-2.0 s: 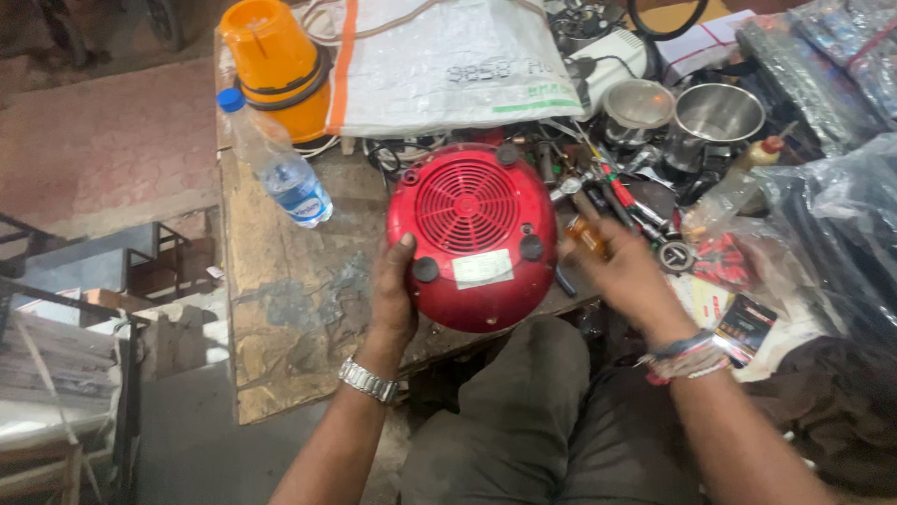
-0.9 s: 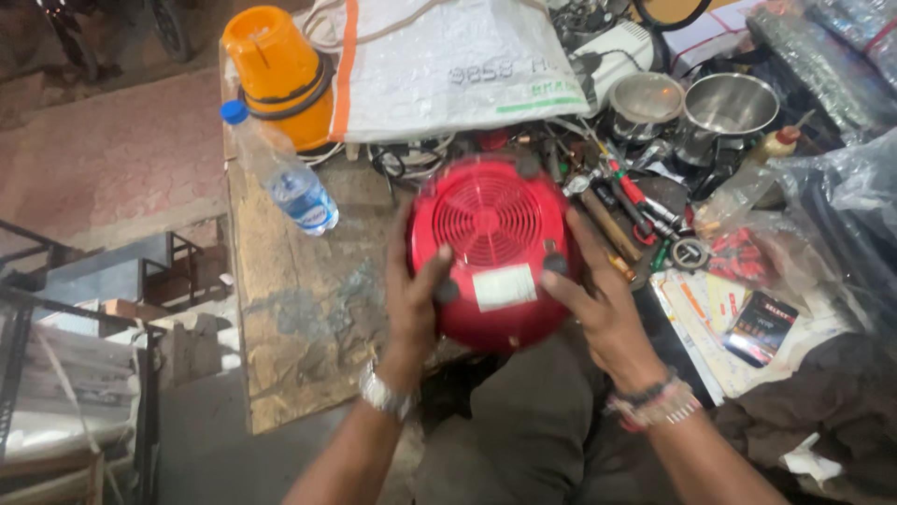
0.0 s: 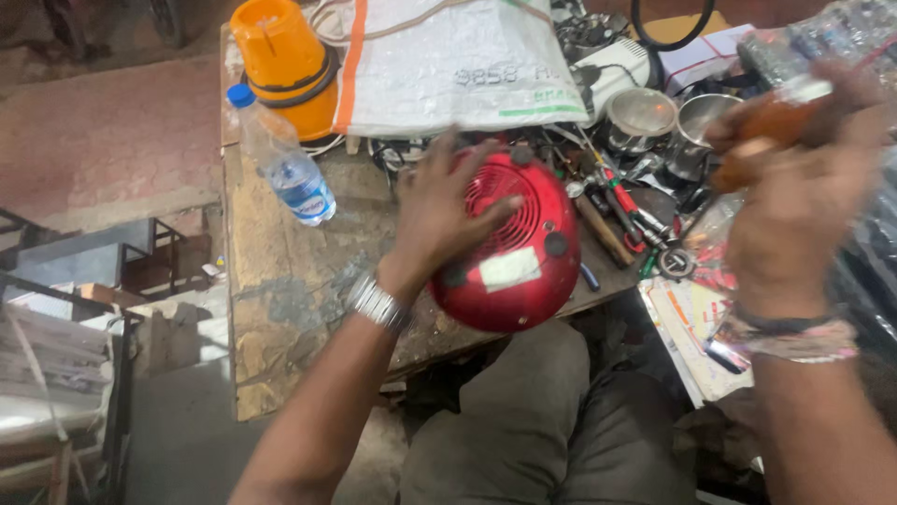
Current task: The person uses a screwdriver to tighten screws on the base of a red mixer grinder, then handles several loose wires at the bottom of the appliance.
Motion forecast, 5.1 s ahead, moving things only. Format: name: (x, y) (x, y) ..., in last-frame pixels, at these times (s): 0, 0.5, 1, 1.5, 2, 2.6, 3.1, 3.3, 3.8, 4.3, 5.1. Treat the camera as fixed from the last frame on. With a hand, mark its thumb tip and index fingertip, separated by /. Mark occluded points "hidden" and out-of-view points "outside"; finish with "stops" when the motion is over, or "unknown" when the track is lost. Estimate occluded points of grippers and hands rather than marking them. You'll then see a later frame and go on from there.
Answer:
red mixer grinder base: (498, 238) (498, 238) (498, 235) (500, 235) (499, 236) (499, 234) (506, 226) (496, 223) stops
amber-handled screwdriver: (732, 174) (711, 209) (659, 186) (652, 192) (642, 177) (638, 179) (616, 189) (674, 159) (633, 168) (648, 146) (646, 153)
left hand: (517, 203)/(492, 145) (529, 219)/(510, 150) (526, 219)/(508, 151) (527, 218)/(510, 150) (527, 215)/(510, 147) (526, 213)/(504, 147) (537, 205)/(509, 138) (525, 201)/(492, 135) (526, 178)/(491, 126) (526, 178)/(495, 123) (523, 181)/(489, 129)
right hand: (728, 156)/(780, 106) (787, 165)/(748, 154) (750, 100)/(684, 130) (761, 62)/(683, 106) (729, 36)/(677, 82) (724, 83)/(675, 125) (697, 83)/(668, 146) (800, 81)/(725, 131) (724, 74)/(685, 128) (747, 52)/(685, 83) (726, 101)/(671, 139)

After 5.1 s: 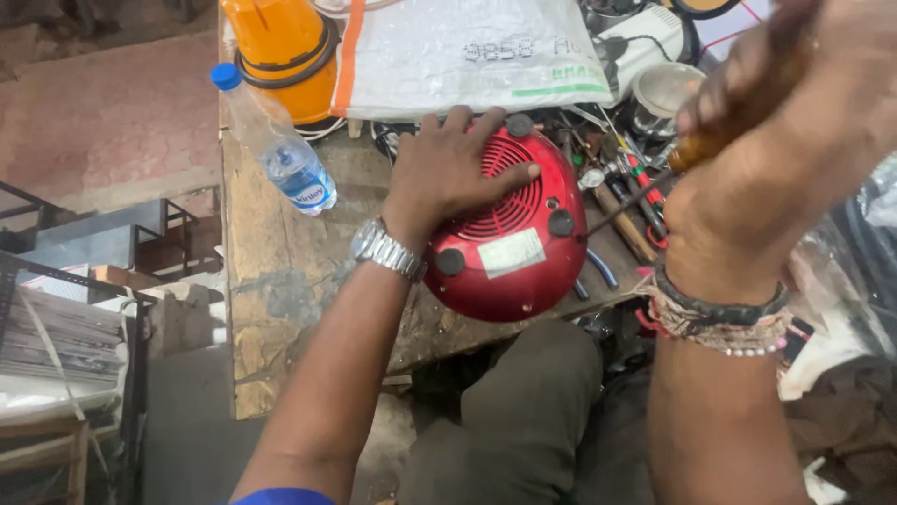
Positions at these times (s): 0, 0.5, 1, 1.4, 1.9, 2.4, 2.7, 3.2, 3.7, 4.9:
amber-handled screwdriver: (690, 154) (695, 152) (679, 130) (649, 172) (705, 155) (697, 164) (677, 170) (665, 163) (656, 169) (662, 140)
right hand: (810, 90)/(723, 136) (852, 64)/(748, 125) outside/(743, 90) (767, 47)/(701, 109) (857, 69)/(786, 74) (825, 47)/(781, 51) (761, 10)/(717, 44) outside/(727, 96) (769, 31)/(707, 110) (751, 44)/(682, 93)

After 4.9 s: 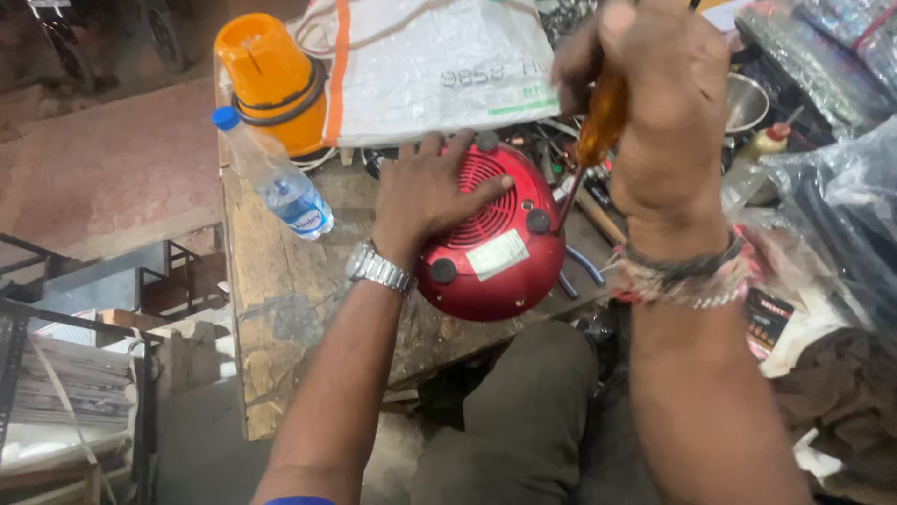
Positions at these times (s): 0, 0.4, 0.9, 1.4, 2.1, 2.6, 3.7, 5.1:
amber-handled screwdriver: (593, 146) (570, 170) (588, 164) (611, 156) (583, 150) (587, 142) (610, 147) (622, 254)
right hand: (643, 68)/(605, 108) (603, 51)/(578, 144) (647, 20)/(619, 91) (654, 46)/(619, 98) (662, 88)/(621, 137) (678, 91)/(638, 128) (715, 39)/(665, 96) (755, 143)/(697, 201)

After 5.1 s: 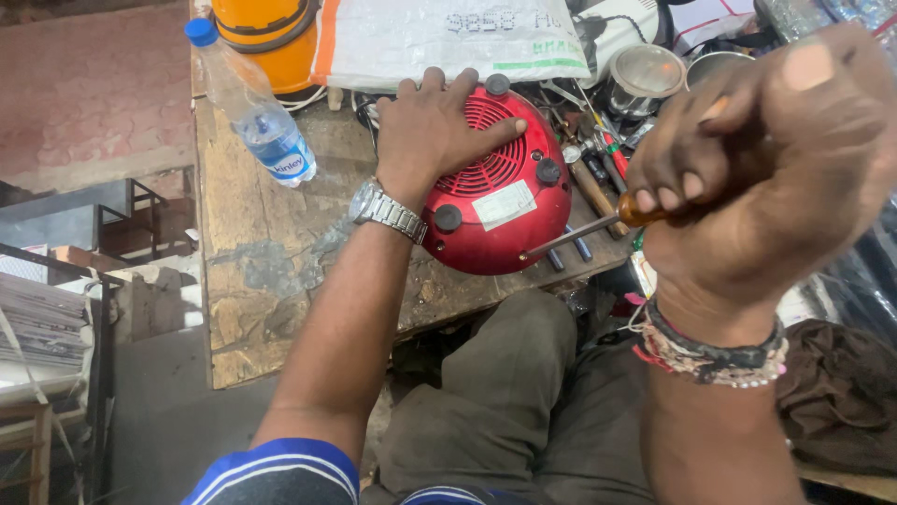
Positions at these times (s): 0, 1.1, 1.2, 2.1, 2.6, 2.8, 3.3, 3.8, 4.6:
red mixer grinder base: (491, 180) (490, 181) (490, 182) (487, 182) (493, 174) (497, 164) (495, 164) (494, 153) (495, 161)
amber-handled screwdriver: (638, 210) (617, 169) (627, 166) (588, 183) (657, 144) (682, 103) (686, 88) (670, 63) (693, 98)
left hand: (518, 131)/(467, 78) (519, 131)/(468, 79) (519, 131)/(468, 79) (524, 125)/(472, 89) (492, 106)/(432, 98) (481, 105)/(418, 106) (464, 101)/(431, 95) (443, 83)/(421, 91) (444, 91)/(420, 99)
right hand: (814, 88)/(728, 158) (736, 34)/(695, 107) (765, 4)/(706, 86) (706, 126)/(671, 163) (786, 10)/(723, 58) outside/(753, 19) outside/(760, 6) (811, 10)/(741, 59) outside/(757, 26)

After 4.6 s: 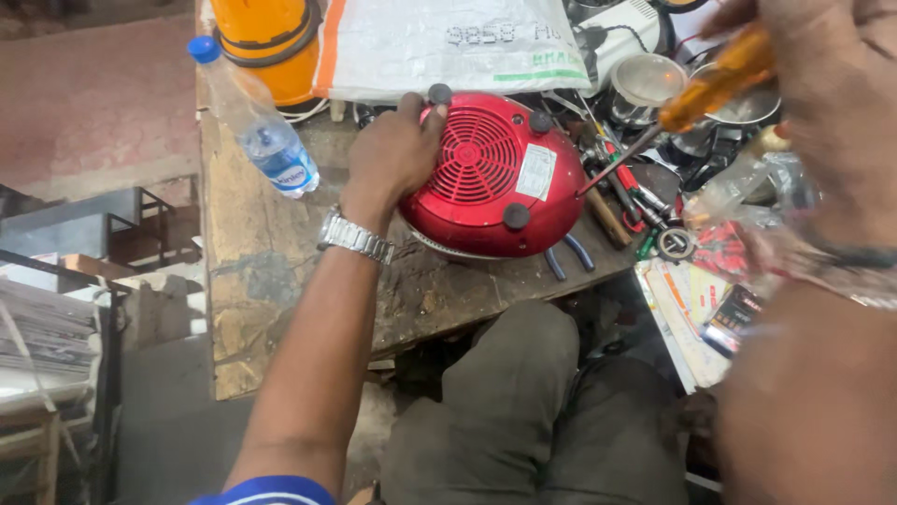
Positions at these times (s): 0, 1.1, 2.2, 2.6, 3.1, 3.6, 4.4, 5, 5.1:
amber-handled screwdriver: (680, 114) (580, 230) stops
black-handled screwdriver: (611, 178) (597, 171) (597, 174) (601, 179) (648, 141) (687, 154) (638, 142) (628, 140) (629, 148)
left hand: (439, 107)/(417, 114) (460, 109)/(437, 105) (458, 109)/(435, 109) (458, 109)/(437, 105) (461, 108)/(438, 102) (460, 109)/(437, 101) (455, 109)/(436, 99) (446, 102)/(437, 100) (449, 102)/(437, 100)
right hand: (773, 14)/(738, 44) (604, 188)/(604, 171) (592, 195)/(624, 175) (598, 204)/(627, 181) (657, 151)/(691, 130) (827, 41)/(770, 78) (728, 15)/(688, 59) outside/(671, 80) (753, 36)/(702, 112)

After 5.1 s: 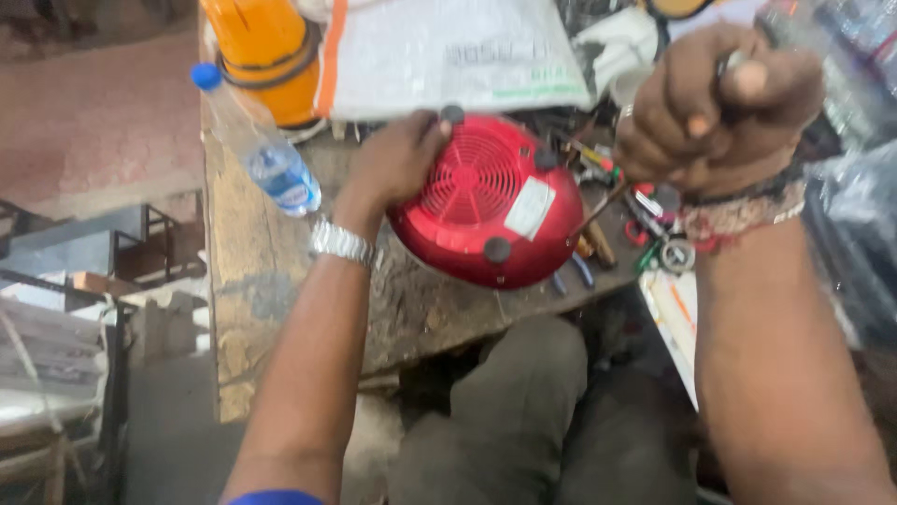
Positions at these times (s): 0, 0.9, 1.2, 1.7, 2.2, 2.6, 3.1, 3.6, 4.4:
black-handled screwdriver: (631, 177) (634, 173) (638, 163) (621, 159) (636, 164) (625, 158) (643, 154) (643, 155) (648, 159)
right hand: (755, 70)/(704, 143) (677, 68)/(639, 81) (713, 54)/(668, 96) (678, 75)/(636, 80) (725, 52)/(681, 46) (612, 96)/(629, 102) (667, 117)/(663, 91) (647, 85)/(680, 70) (652, 93)/(672, 74)

